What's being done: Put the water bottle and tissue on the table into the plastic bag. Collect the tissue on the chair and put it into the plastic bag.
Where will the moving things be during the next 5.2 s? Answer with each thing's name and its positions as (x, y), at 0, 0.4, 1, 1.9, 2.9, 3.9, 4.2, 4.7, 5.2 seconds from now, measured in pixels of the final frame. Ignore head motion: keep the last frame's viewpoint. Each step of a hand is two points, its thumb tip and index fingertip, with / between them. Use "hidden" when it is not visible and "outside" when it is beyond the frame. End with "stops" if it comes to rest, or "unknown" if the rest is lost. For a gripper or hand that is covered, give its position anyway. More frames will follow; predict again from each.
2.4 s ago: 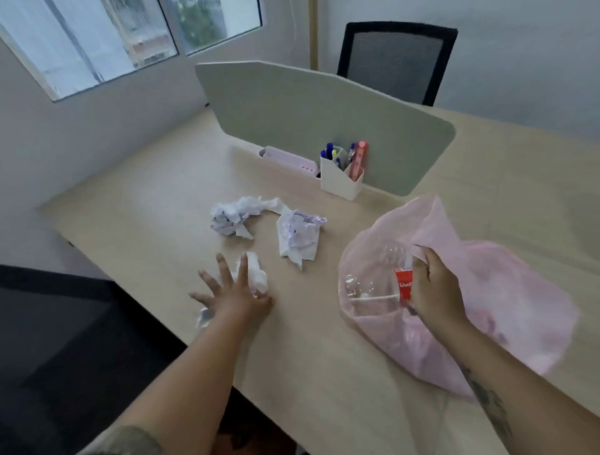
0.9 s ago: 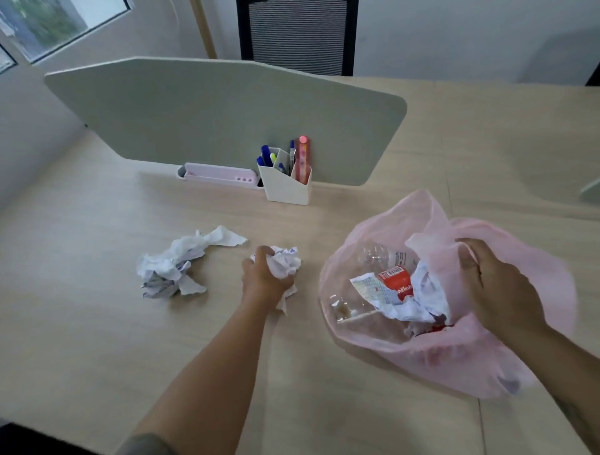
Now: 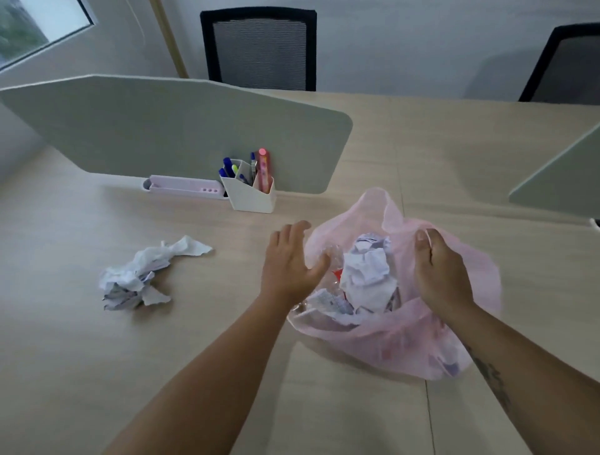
pink plastic bag: (398, 296) (381, 297) (383, 300) (411, 307) (409, 247) (306, 321) (284, 351) (289, 217) (289, 217)
long crumpled tissue wad: (145, 274) (145, 274) (181, 259) (404, 257) hidden hidden hidden hidden hidden
left hand: (325, 250)/(306, 227) (203, 262)/(151, 237) (195, 267)/(188, 270) (388, 278)/(397, 256) (269, 163)/(281, 180) outside outside outside outside
right hand: (422, 232)/(415, 236) (378, 240)/(381, 235) (389, 246)/(393, 246) (506, 255)/(497, 255) outside/(583, 191) (248, 379)/(228, 349) (199, 434)/(187, 394) outside outside

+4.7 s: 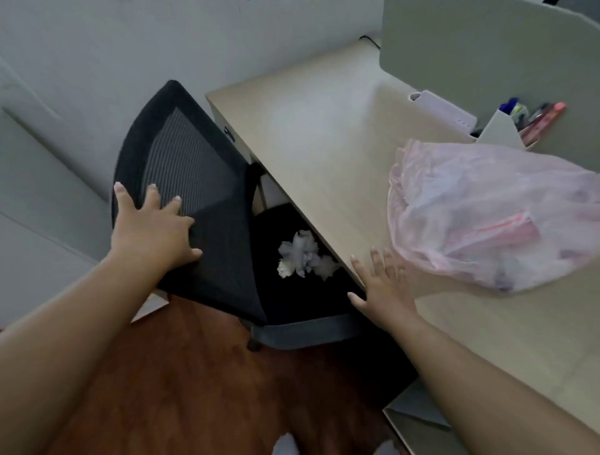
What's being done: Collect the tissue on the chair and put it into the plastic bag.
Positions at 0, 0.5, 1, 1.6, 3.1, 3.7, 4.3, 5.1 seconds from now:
black mesh office chair: (206, 216) (181, 218) (169, 235) stops
bunch of crumpled tissues: (304, 255) (304, 255) (304, 255) (288, 264) (283, 268) (281, 268) (286, 264) (281, 281)
left hand: (206, 247)/(195, 213) (172, 250)/(162, 214) (273, 289)/(266, 249) (279, 284)/(289, 251) (270, 275)/(266, 262) (282, 289)/(276, 258) (275, 268)/(276, 254) (263, 288)/(268, 272)
right hand: (351, 293)/(356, 256) (368, 299)/(365, 261) (306, 301)/(312, 268) (291, 279)/(302, 258) (299, 280)/(299, 269) (286, 278)/(291, 270) (298, 273)/(304, 271) (295, 288)/(302, 288)

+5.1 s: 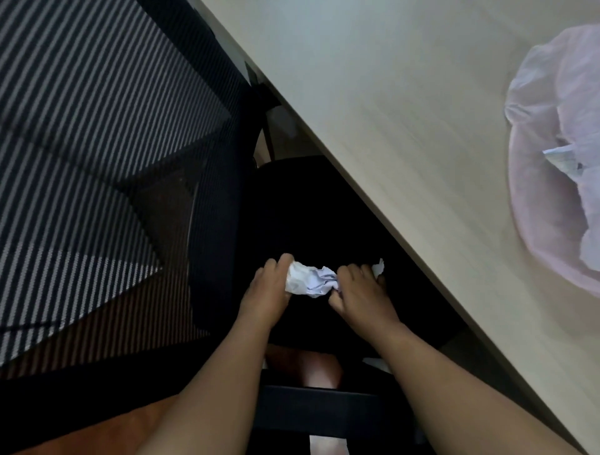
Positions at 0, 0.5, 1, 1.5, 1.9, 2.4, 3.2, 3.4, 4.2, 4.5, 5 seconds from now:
pink plastic bag: (558, 159) (558, 159) (558, 159) (558, 159) outside outside outside outside outside outside outside
bunch of crumpled tissues: (313, 280) (325, 188) (429, 133) (448, 128) (448, 128) (499, 129) outside outside outside outside hidden
left hand: (286, 287)/(291, 262) (302, 180)/(300, 183) (389, 149)/(397, 105) (443, 152)/(424, 30) (460, 170)/(427, 63) (477, 160)/(453, 137) (571, 124)/(529, 81) (577, 143)/(584, 142) outside/(549, 114) (593, 135)/outside outside
right hand: (336, 293)/(345, 288) (348, 225)/(360, 229) (448, 151)/(455, 149) (520, 152)/(579, 102) outside outside outside outside outside outside unknown

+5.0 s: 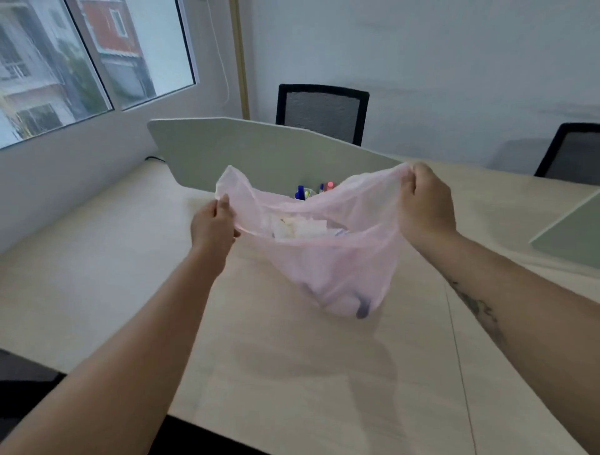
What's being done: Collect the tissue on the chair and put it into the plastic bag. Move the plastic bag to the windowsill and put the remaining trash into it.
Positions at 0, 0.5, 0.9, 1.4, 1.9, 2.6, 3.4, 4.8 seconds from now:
pink plastic bag: (328, 244) (259, 244) (232, 289) (206, 313) (200, 336) (212, 326) (232, 302) hidden
black mesh office chair: (23, 396) (23, 396) (23, 396) outside outside outside outside hidden
left hand: (220, 196)/(234, 213) (135, 165)/(148, 196) (103, 230)/(100, 255) outside outside outside (126, 308)/(83, 269) unknown
right hand: (415, 170)/(403, 185) (348, 169)/(349, 192) (283, 212)/(282, 234) (214, 276)/(220, 287) (227, 338)/(229, 342) (302, 298)/(287, 298) (309, 241)/(301, 232) unknown

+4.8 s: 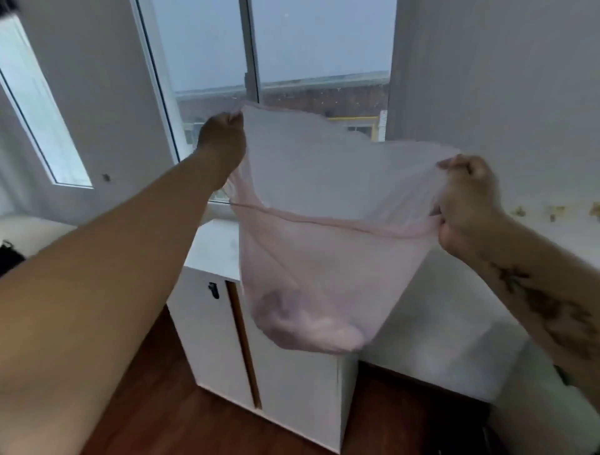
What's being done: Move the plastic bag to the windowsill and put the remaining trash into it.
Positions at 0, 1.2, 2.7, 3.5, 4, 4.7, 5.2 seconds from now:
pink plastic bag: (328, 235) (201, 220) (212, 234) (207, 229) (212, 234) (214, 236) (201, 231)
clear water bottle with green label: (305, 242) (305, 242) (308, 238) (234, 225) (226, 225) stops
crumpled off-white tissue: (307, 258) (307, 258) (307, 258) (307, 258) (307, 258) (275, 246) (238, 249)
left hand: (236, 112)/(241, 130) (196, 163)/(201, 168) (235, 184)/(232, 195) (220, 179)/(220, 189) (231, 186)/(228, 194) (234, 192)/(233, 198) (215, 187)/(213, 188)
right hand: (461, 167)/(441, 166) (262, 235)/(250, 221) (267, 216)/(271, 218) (209, 206)/(230, 210) (264, 226)/(279, 222) (257, 233)/(263, 231) (209, 230)/(213, 208)

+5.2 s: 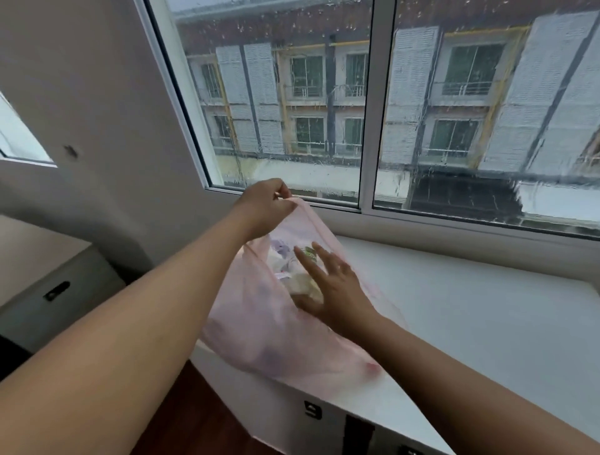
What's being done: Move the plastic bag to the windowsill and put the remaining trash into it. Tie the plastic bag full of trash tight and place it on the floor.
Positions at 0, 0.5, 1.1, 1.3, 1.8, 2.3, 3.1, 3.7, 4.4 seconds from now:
pink plastic bag: (281, 310) (288, 311) (300, 302) (307, 299) (335, 276) (408, 232) (375, 214) (427, 223) (435, 223)
left hand: (296, 198)/(290, 199) (292, 219)/(278, 216) (224, 236)/(232, 245) (235, 231)/(242, 226) (251, 218)/(248, 211) (297, 184)/(294, 192) (324, 128)/(321, 149) (362, 160)/(356, 165) (377, 130)/(392, 128)
right hand: (294, 298)/(297, 248) (324, 295)/(344, 252) (347, 267)/(357, 261) (347, 253)/(355, 258) (438, 199)/(434, 206) (577, 169)/(554, 173) (528, 142)/(523, 156) outside/(592, 135) (582, 157)/(578, 157)

